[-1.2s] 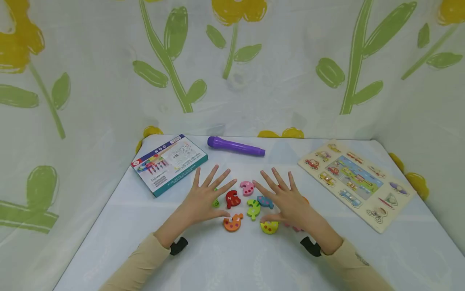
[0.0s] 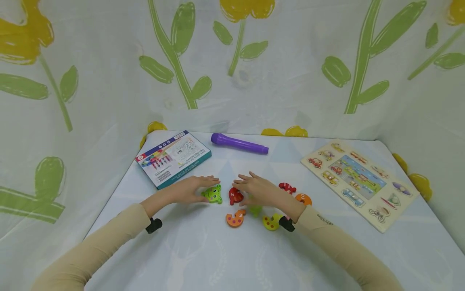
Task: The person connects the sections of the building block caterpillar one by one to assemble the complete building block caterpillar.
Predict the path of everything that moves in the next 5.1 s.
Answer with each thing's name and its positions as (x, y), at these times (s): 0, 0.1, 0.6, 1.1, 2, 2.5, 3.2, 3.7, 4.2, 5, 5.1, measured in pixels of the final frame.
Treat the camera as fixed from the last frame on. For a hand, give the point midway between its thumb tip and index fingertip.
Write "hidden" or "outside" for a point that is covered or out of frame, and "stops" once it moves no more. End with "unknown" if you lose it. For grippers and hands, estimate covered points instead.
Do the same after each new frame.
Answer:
left hand: (213, 193) (215, 193) (216, 194) (208, 194) (200, 200) (207, 194) (210, 195) (208, 197) stops

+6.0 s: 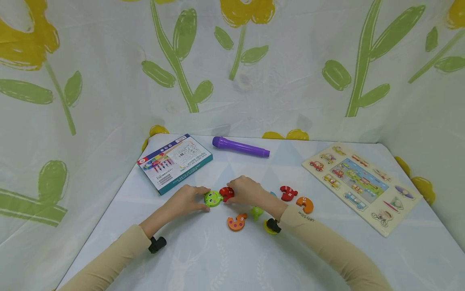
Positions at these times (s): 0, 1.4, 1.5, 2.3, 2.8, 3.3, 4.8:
red caterpillar segment: (227, 194) (226, 195) (225, 195) (225, 197) (225, 198) (225, 201) (221, 205)
right hand: (225, 196) (222, 198) (222, 198) (230, 202) (237, 212) (242, 224) (237, 216)

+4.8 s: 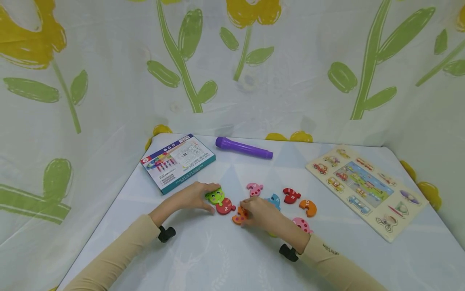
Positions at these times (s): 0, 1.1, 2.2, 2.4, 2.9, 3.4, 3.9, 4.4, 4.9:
right hand: (239, 217) (235, 213) (231, 213) (230, 212) (234, 209) (245, 198) (252, 192) stops

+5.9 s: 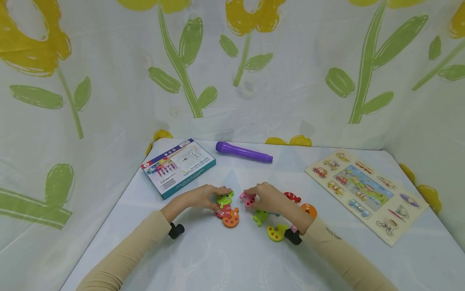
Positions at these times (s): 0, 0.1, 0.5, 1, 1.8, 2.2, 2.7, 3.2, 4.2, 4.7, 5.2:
pink dotted caterpillar segment: (248, 199) (247, 200) (242, 207) (241, 211) stops
green striped caterpillar segment: (260, 216) (260, 216) (260, 216) (260, 216) (260, 216) (260, 216) (261, 214) (259, 213) (254, 208) (250, 207) (249, 209)
right hand: (244, 201) (243, 202) (238, 209) (236, 212) (244, 209) (253, 212) (257, 218) (253, 218) (250, 212) (246, 210) (246, 213)

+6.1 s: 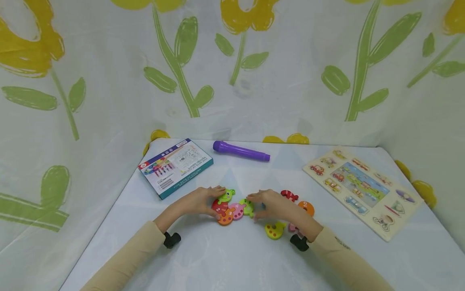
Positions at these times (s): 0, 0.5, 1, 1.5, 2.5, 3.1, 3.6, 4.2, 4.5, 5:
blue caterpillar segment: (269, 206) (269, 206) (269, 206) (271, 206) (268, 208) (259, 213) (256, 214) stops
right hand: (248, 210) (256, 210) (266, 210) (272, 209) (270, 210) (260, 214) (256, 216) stops

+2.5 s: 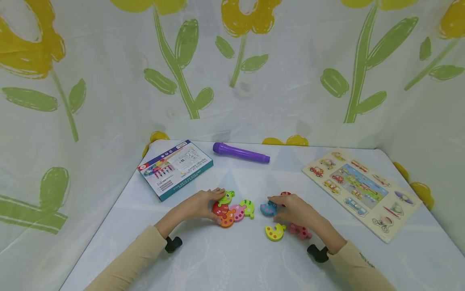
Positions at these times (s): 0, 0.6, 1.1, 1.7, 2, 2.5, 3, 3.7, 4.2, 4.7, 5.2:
blue caterpillar segment: (268, 209) (260, 214) (256, 215) stops
right hand: (270, 211) (260, 216) (257, 217) (254, 217) (255, 218) (255, 217) (265, 218) (274, 231) (278, 236) (282, 238) (276, 238)

